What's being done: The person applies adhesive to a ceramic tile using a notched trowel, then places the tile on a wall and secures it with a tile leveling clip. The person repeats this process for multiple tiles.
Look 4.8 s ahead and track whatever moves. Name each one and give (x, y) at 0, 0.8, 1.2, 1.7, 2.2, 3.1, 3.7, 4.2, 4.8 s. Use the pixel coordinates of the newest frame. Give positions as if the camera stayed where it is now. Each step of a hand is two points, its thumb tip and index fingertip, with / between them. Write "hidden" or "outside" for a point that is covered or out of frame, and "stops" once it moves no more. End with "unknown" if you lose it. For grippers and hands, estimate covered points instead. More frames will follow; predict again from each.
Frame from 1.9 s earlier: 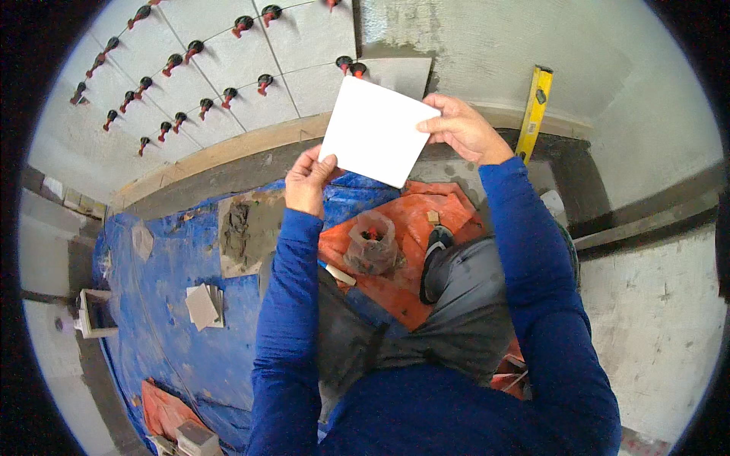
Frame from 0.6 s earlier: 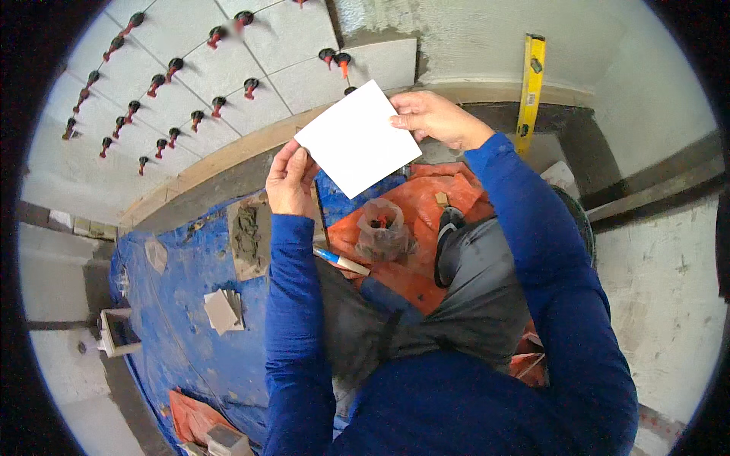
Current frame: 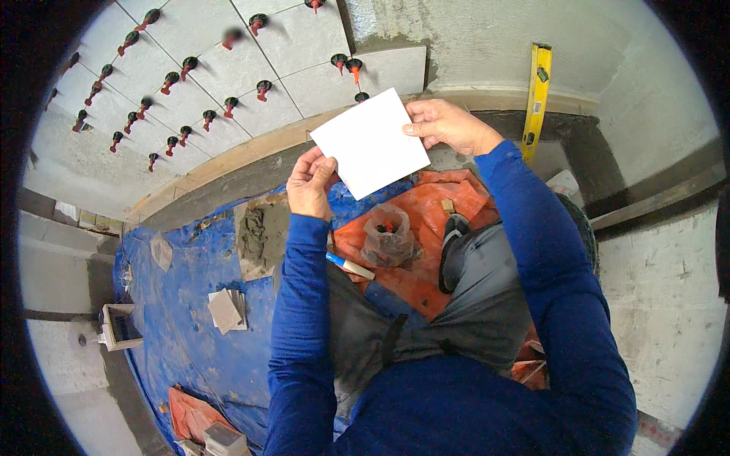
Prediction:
white square ceramic tile: (370, 144) (384, 150) (397, 152) (384, 122) (356, 122) (420, 163) (362, 121) (411, 147) (394, 133)
left hand: (331, 161)/(322, 149) (341, 166)/(335, 156) (360, 174)/(352, 166) (348, 159)/(348, 150) (329, 160)/(331, 153) (385, 181)/(387, 173) (363, 168)/(352, 148) (373, 173)/(373, 162) (366, 166)/(361, 152)
right hand: (401, 129)/(389, 124) (403, 121)/(393, 113) (401, 124)/(394, 115) (413, 94)/(406, 85) (403, 125)/(397, 110) (398, 122)/(395, 110) (409, 111)/(405, 103) (426, 102)/(416, 99) (417, 117)/(407, 107)

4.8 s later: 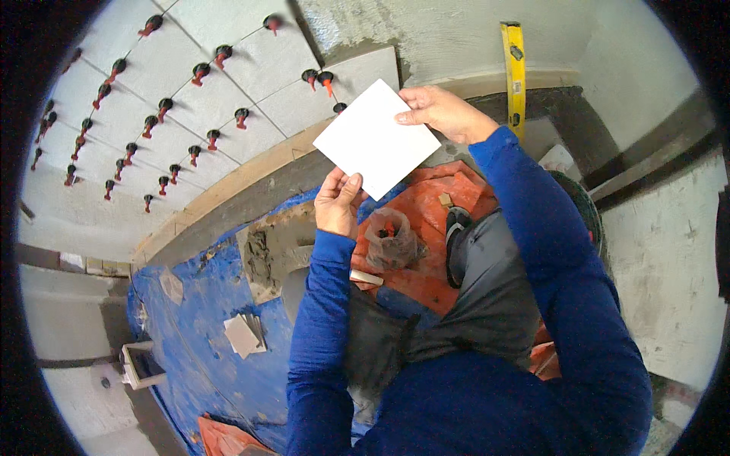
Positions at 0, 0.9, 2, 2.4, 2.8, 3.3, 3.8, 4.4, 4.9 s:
white square ceramic tile: (376, 139) (439, 56) (422, 61) (420, 60) (416, 61) stops
left hand: (354, 177)/(348, 163) (258, 209)/(265, 198) (266, 203)/(277, 191) (265, 207)/(276, 196) (265, 206)/(275, 195) (263, 209)/(274, 198) (299, 182)/(304, 181) (390, 44)/(385, 33) (388, 41)/(382, 34)
right hand: (395, 120)/(385, 110) (462, 55)/(461, 46) (445, 60)/(454, 54) (444, 57)/(455, 54) (439, 57)/(449, 54) (438, 54)/(447, 53) stops

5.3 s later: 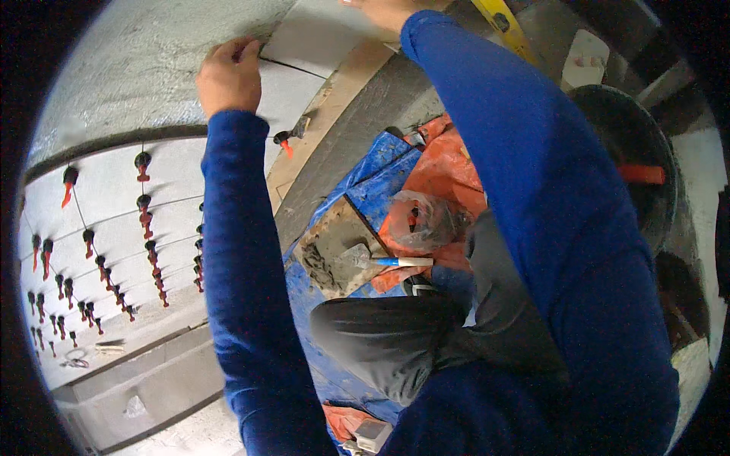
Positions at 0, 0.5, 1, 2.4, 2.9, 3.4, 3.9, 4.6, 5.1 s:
white square ceramic tile: (316, 36) (321, 33) (337, 23) (329, 32) (328, 33) (327, 35) (330, 29) (270, 317) (290, 339)
trowel with blue and white handle: (380, 261) (380, 261) (380, 261) (380, 261) (380, 261) (380, 261) (380, 261) (380, 261) (387, 247)
left hand: (255, 43)/(245, 40) (294, 276)/(293, 271) (313, 285)/(310, 281) (313, 289)/(313, 283) (313, 288)/(313, 282) (314, 287)/(315, 281) (318, 285)/(316, 279) (255, 347)/(269, 280) (283, 371)/(269, 336)
right hand: outside outside outside outside outside outside (363, 3)/outside (288, 304)/(278, 301) (392, 256)/(395, 238)

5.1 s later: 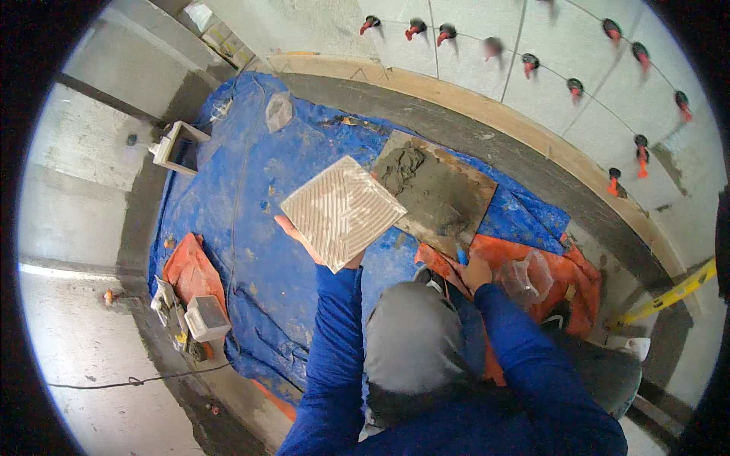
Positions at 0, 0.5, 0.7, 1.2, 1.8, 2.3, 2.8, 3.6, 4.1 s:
white square ceramic tile: (342, 212) (364, 228) (364, 230) (362, 234) (373, 212) (381, 207) (357, 232) stops
trowel with blue and white handle: (461, 252) (457, 169) (436, 162) (437, 181) (442, 196) (469, 198) (438, 185) (429, 204) (425, 204)
left hand: (274, 221)/(326, 174) (316, 229)/(362, 198) (316, 229)/(362, 201) (316, 235)/(358, 208) (334, 209)/(362, 189) (339, 211)/(375, 182) (318, 239)/(339, 213) stops
right hand: (454, 261)/(468, 254) (466, 185)/(465, 171) (442, 172)/(437, 158) (441, 190)/(444, 188) (450, 209)/(446, 190) (479, 210)/(468, 187) (455, 188)/(442, 175) (435, 215)/(437, 202) (428, 211)/(426, 205)

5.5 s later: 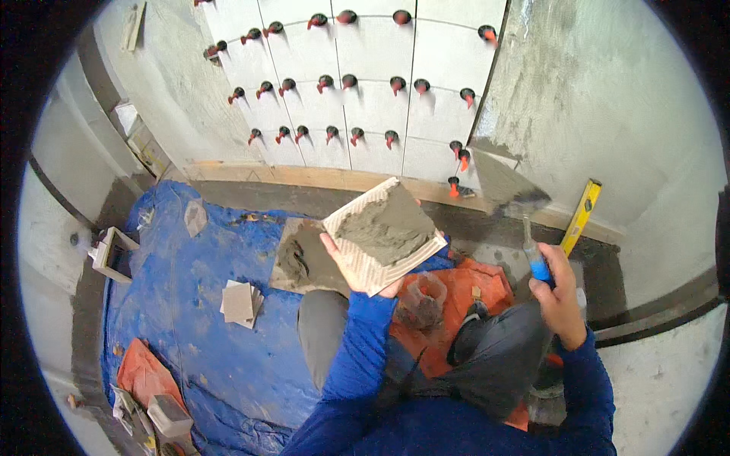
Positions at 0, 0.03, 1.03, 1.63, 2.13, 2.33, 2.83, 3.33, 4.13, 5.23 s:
white square ceramic tile: (383, 235) (386, 238) (390, 246) (399, 251) (401, 250) (398, 249) (397, 252) (393, 255) (379, 248) (368, 247)
trowel with blue and white handle: (528, 237) (525, 237) (470, 256) (471, 230) (487, 224) (490, 223) (490, 240) (507, 230) (467, 269) (456, 296)
left hand: (321, 234)/(367, 199) (325, 236)/(371, 202) (342, 237)/(388, 211) (341, 246)/(387, 216) (342, 245)/(385, 217) (338, 246)/(382, 216) (339, 246)/(370, 218) (339, 243)/(384, 217) (330, 246)/(367, 220) (318, 250)/(348, 221)
right hand: (530, 279)/(537, 245) (531, 282)/(537, 247) (514, 281)/(466, 253) (512, 253)/(469, 224) (528, 242)/(491, 212) (532, 241)/(495, 211) (525, 251)/(506, 230) (540, 240)/(519, 217) (499, 277)/(483, 255) (490, 314)/(472, 283)

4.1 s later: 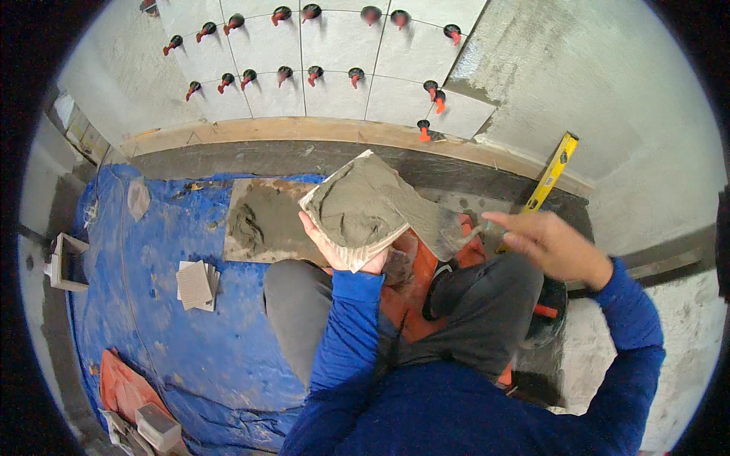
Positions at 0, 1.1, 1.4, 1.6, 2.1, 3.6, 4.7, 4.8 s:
white square ceramic tile: (359, 210) (345, 210) (353, 209) (352, 211) (351, 208) (418, 255) (414, 240) (414, 241)
trowel with blue and white handle: (473, 230) (462, 262) (455, 242) (453, 250) (465, 232) (527, 167) (487, 207) (487, 203)
left hand: (300, 213)/(342, 177) (285, 221)/(318, 180) (292, 217)/(325, 176) (290, 220)/(324, 180) (288, 217)/(322, 176) (349, 214)/(397, 201) (356, 210)/(415, 191) (356, 210)/(418, 191)
right hand: (510, 240)/(490, 214) (501, 280)/(481, 247) (499, 263)/(480, 226) (491, 272)/(474, 237) (509, 260)/(494, 223) (561, 164)/(542, 153) (534, 214)/(502, 196) (533, 210)/(503, 190)

